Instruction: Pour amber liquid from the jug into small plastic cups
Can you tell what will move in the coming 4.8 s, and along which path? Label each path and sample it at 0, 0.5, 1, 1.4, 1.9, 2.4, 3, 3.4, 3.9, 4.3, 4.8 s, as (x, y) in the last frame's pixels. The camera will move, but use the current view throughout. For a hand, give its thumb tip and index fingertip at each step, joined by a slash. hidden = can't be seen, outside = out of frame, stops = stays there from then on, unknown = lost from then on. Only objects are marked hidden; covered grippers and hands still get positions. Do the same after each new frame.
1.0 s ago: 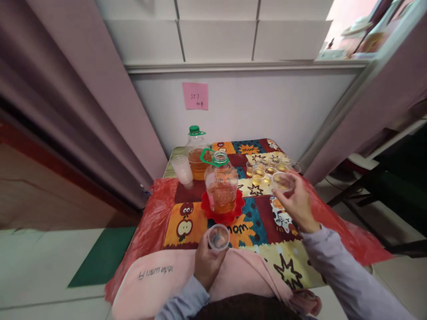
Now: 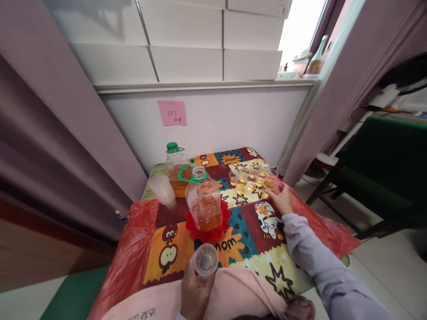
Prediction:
small clear plastic cup: (271, 187) (270, 188) (235, 170) (216, 165) (212, 163) (213, 161) (211, 160) (210, 159) (210, 161) (208, 162) (199, 165)
right hand: (266, 188)/(279, 182) (263, 188)/(269, 184) (228, 175)/(229, 160) (209, 174)/(208, 159) (209, 175)/(206, 155) (210, 172)/(207, 151) (210, 170)/(205, 149) (212, 168)/(202, 148) (212, 167)/(196, 150) (212, 164)/(189, 152) (202, 166)/(179, 162)

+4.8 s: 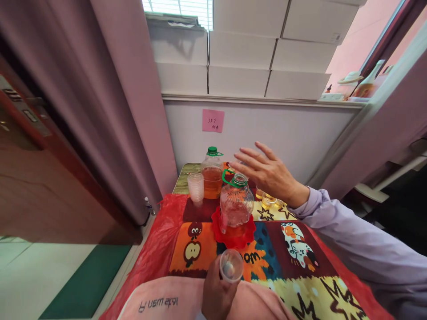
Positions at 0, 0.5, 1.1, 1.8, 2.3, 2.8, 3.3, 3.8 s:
small clear plastic cup: (246, 169) (259, 250) hidden hidden hidden hidden hidden hidden
small clear plastic cup: hidden (302, 198) (302, 198) (300, 198) (297, 194) (280, 193) (277, 191) (278, 208)
right hand: (249, 170)/(232, 163) (248, 265)/(256, 231) (282, 217)/(287, 210) (296, 194)/(307, 193) (288, 195)/(297, 189) (280, 198)/(280, 186) (280, 195)/(273, 184) (271, 214)/(278, 194)

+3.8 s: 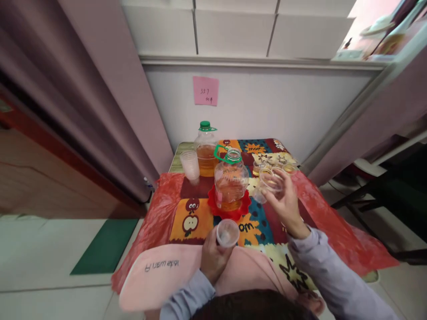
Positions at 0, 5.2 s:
right hand: (262, 190)/(272, 170) (247, 148)/(232, 131)

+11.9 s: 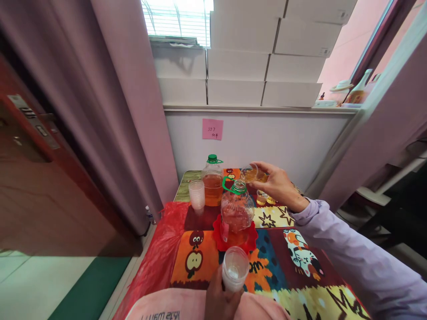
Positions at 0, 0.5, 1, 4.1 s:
right hand: (250, 182)/(249, 166) (254, 181)/(246, 164) (257, 181)/(243, 164) (278, 236)/(285, 225)

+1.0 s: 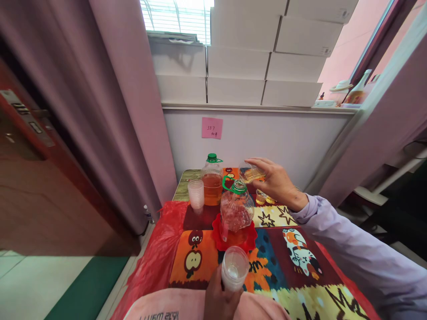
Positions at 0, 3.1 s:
right hand: (257, 180)/(243, 163) (278, 235)/(285, 224)

